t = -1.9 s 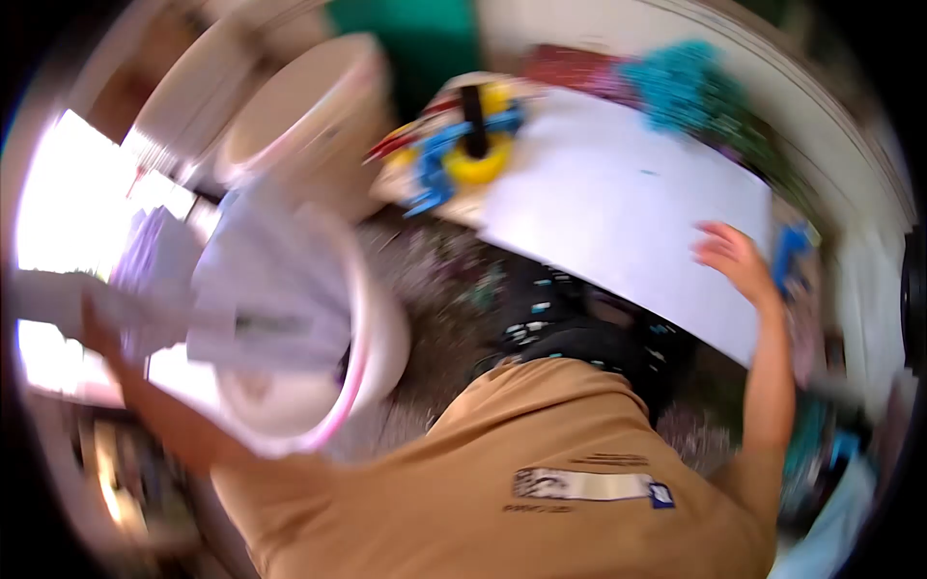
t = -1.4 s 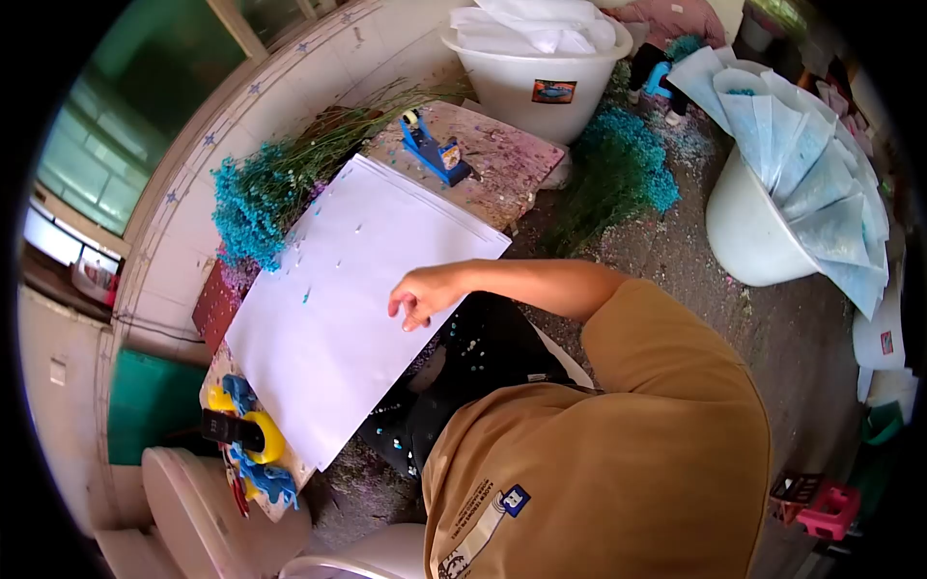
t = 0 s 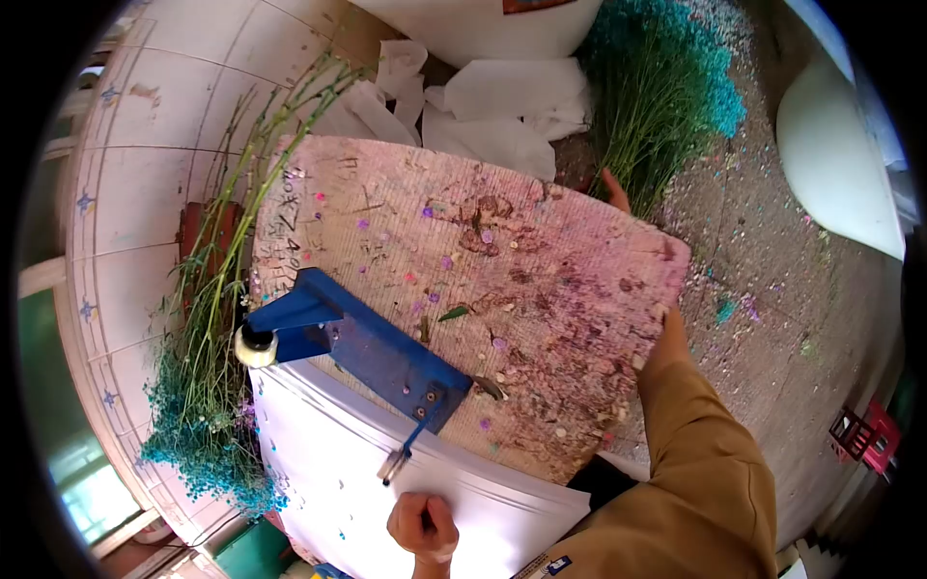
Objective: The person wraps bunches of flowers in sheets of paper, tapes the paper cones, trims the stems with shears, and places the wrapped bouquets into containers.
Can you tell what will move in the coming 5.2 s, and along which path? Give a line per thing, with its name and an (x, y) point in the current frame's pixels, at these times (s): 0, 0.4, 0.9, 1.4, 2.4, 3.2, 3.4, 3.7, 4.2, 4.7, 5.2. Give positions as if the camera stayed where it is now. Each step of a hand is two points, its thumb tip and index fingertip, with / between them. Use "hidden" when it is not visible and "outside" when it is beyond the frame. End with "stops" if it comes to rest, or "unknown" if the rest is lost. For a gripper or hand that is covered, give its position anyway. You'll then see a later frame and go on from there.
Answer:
bunch of blue flowers: (659, 94) (751, 21) (836, 201) (850, 238) (381, 443) outside outside outside outside outside outside
left hand: (429, 495)/(433, 504) (432, 493)/(435, 504) (495, 575)/(474, 574) outside outside outside outside outside outside outside outside

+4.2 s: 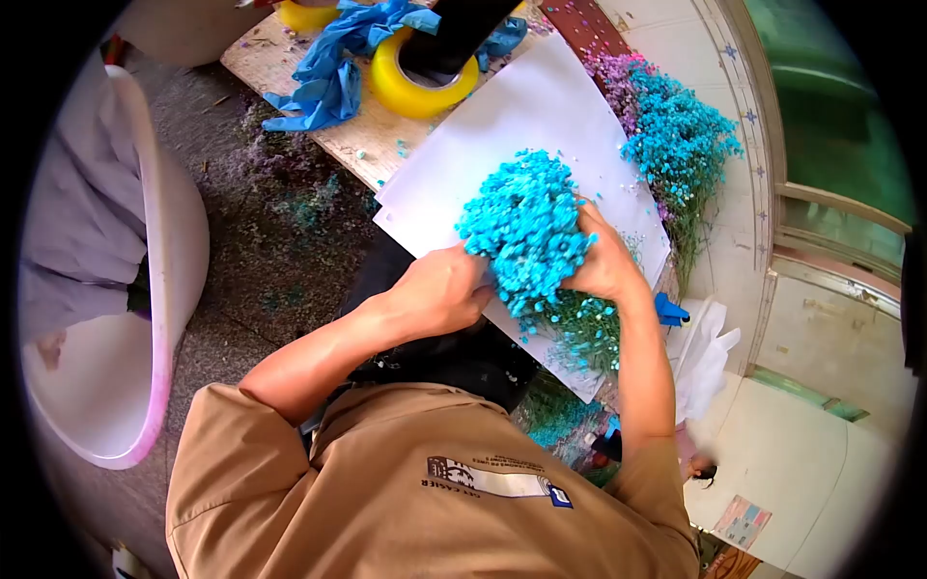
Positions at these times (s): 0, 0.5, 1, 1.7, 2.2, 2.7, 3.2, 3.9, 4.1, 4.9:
bunch of blue flowers: (539, 246) (528, 253) (537, 325) (611, 457) (692, 497) (547, 304) (529, 272) (573, 337) (581, 352) (609, 306)
white paper sheet: (507, 130) (507, 130) (551, 198) (636, 271) (603, 284) (594, 228) (588, 189) (621, 291) (586, 327) (579, 329)
left hand: (486, 294)/(486, 276) (357, 213)/(374, 176) (396, 291)/(433, 257) (665, 271)/(663, 276) (565, 380)/(572, 364) (543, 393)/(546, 382) (507, 370)/(503, 359) (555, 359)/(557, 344) (544, 332)/(560, 322) (585, 260)/(621, 239)
right hand: (552, 279)/(557, 207) (543, 282)/(551, 211) (553, 339)/(563, 278) (609, 483)/(635, 478) (638, 491)/(667, 482) (562, 332)/(589, 278) (543, 292)/(574, 227) (530, 321)/(518, 273) (559, 341)/(555, 248) (569, 353)/(600, 283)

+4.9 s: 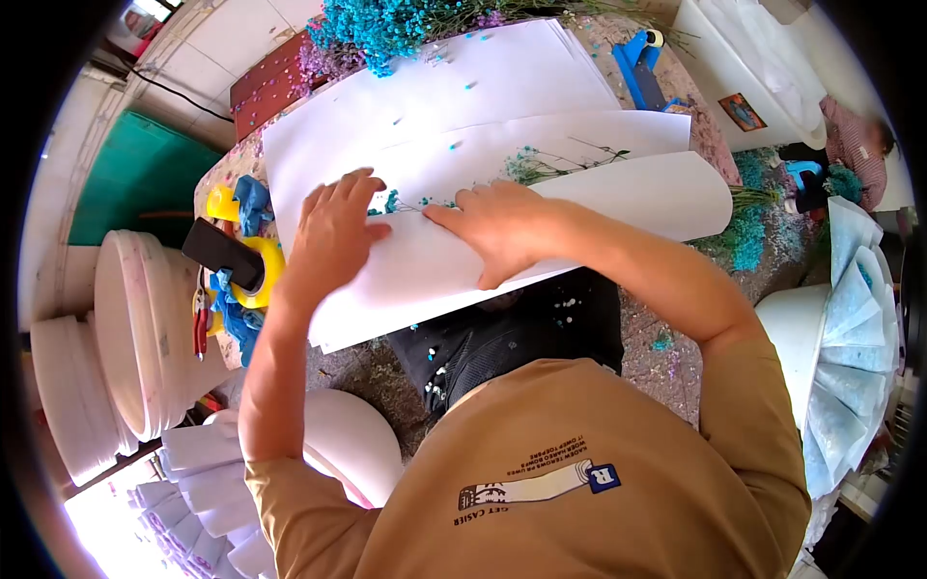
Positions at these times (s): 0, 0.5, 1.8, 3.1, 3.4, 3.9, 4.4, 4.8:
white paper sheet: (543, 210) (473, 198) (472, 182) (530, 188) (490, 233) (478, 257) (491, 254) (505, 257)
left hand: (388, 229)/(377, 181) (397, 262)/(420, 166) (408, 228)/(417, 169) (421, 250)/(414, 203) (468, 279)/(442, 202) (489, 299)/(447, 242) stops
right hand: (489, 282)/(435, 207) (531, 230)/(466, 155) (517, 217)/(468, 139) (514, 207)/(475, 178) (532, 269)/(492, 242) (526, 277)/(460, 205) (535, 288)/(473, 210) (602, 286)/(595, 249)

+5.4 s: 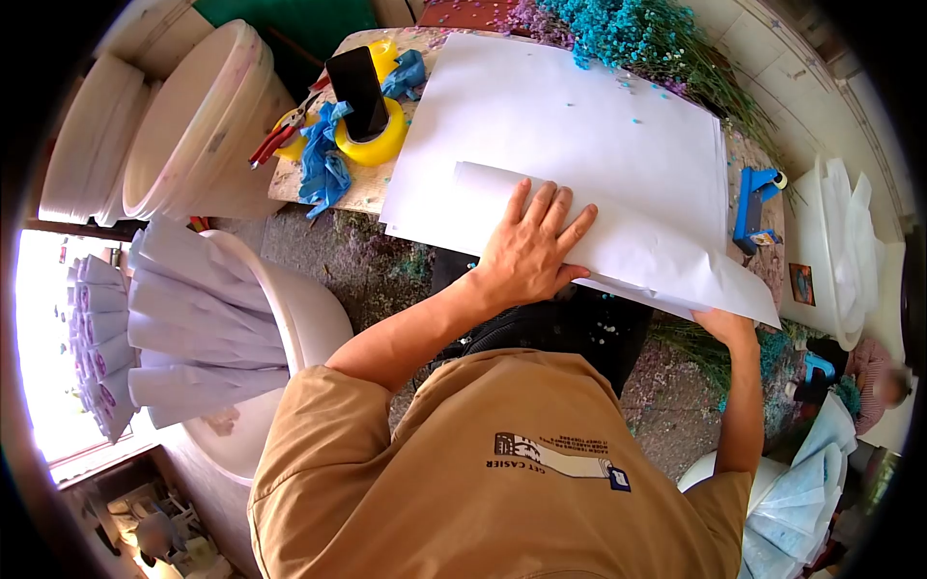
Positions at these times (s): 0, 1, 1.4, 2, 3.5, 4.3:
white paper sheet: (620, 246) (624, 243) (614, 236) (609, 241) (663, 248) (653, 247)
right hand: (698, 294)/(704, 269) (702, 312)/(714, 285) (704, 339)/(722, 295) (628, 278)/(617, 194) (771, 256)/(774, 266) (675, 286)/(683, 299)

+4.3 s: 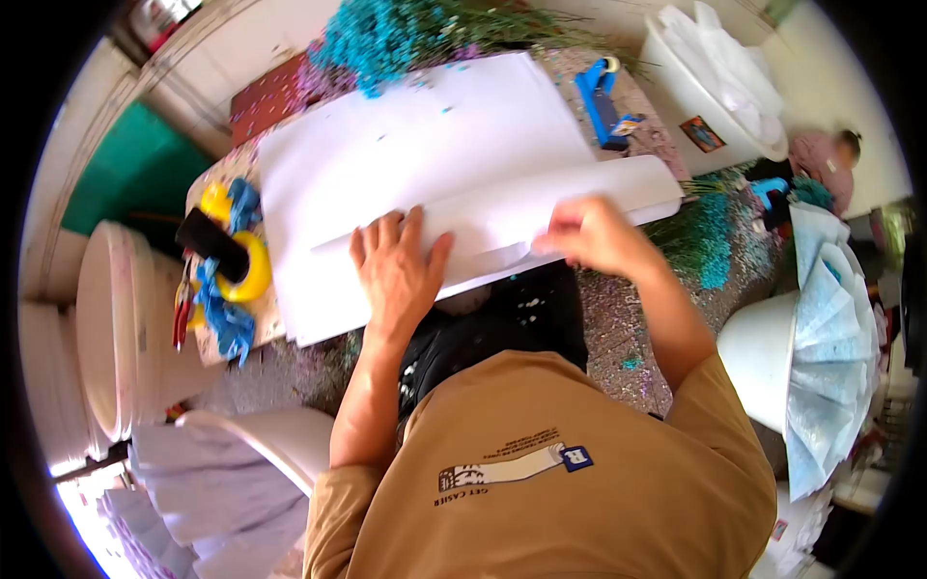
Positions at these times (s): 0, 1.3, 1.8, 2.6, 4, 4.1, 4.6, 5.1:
bunch of blue flowers: hidden hidden hidden hidden (649, 178) (657, 172) (655, 173) (707, 177)
white paper sheet: (500, 220) (467, 243) (457, 245) (476, 230) (443, 197) (432, 191) (452, 203) (481, 162)
left hand: (444, 239)/(417, 210) (318, 289)/(324, 290) (314, 288)/(327, 288) (479, 253)/(474, 215) (540, 212)/(562, 168) (538, 189)/(562, 157) (534, 220)/(574, 206) (590, 185)/(597, 172)
right hand: (538, 242)/(558, 245) (479, 196)/(480, 217) (372, 303)/(396, 278) (534, 234)/(492, 184) (574, 211)/(573, 163) (574, 186)/(566, 157) (581, 214)/(562, 166) (620, 179)/(614, 150)

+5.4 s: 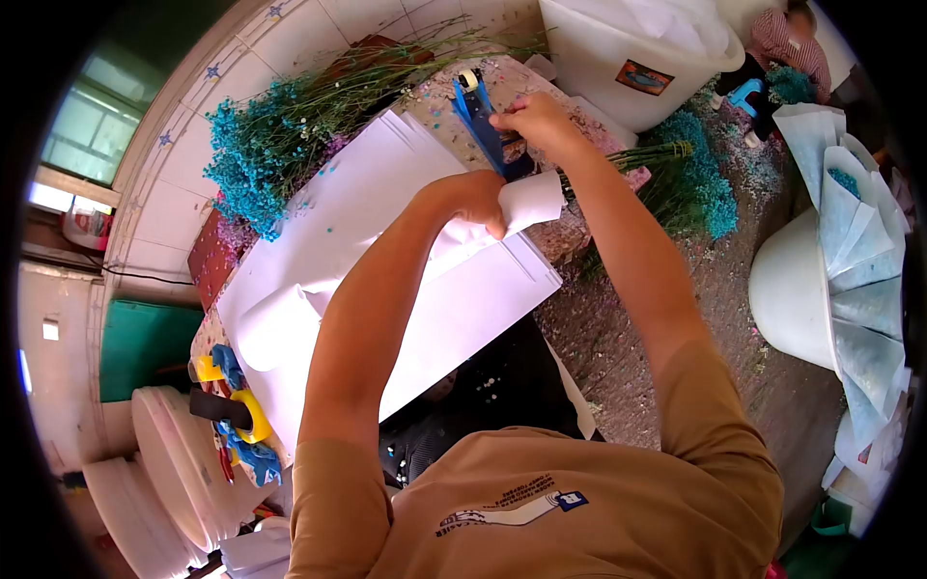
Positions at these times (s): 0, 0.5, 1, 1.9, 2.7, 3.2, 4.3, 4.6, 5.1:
bunch of blue flowers: (630, 159) (609, 167) (621, 159) hidden (426, 345) (496, 378) outside (357, 570) hidden
white paper sheet: (384, 268) (422, 244) (417, 247) (349, 350) (472, 398) (532, 433) outside outside hidden
left hand: (494, 238)/(507, 211) (499, 233)/(516, 218) (510, 225)/(526, 196) (479, 379)/(471, 334) (486, 451)/(444, 366) (518, 473)/(503, 408) unknown
right hand: (492, 115)/(504, 119) (537, 203)/(533, 202) (522, 150)/(525, 147) (538, 331)/(505, 267) (492, 444)/(485, 345) (526, 441)/(533, 359) (363, 386)/(354, 359) (346, 404)/(340, 367) (350, 392)/(364, 369)

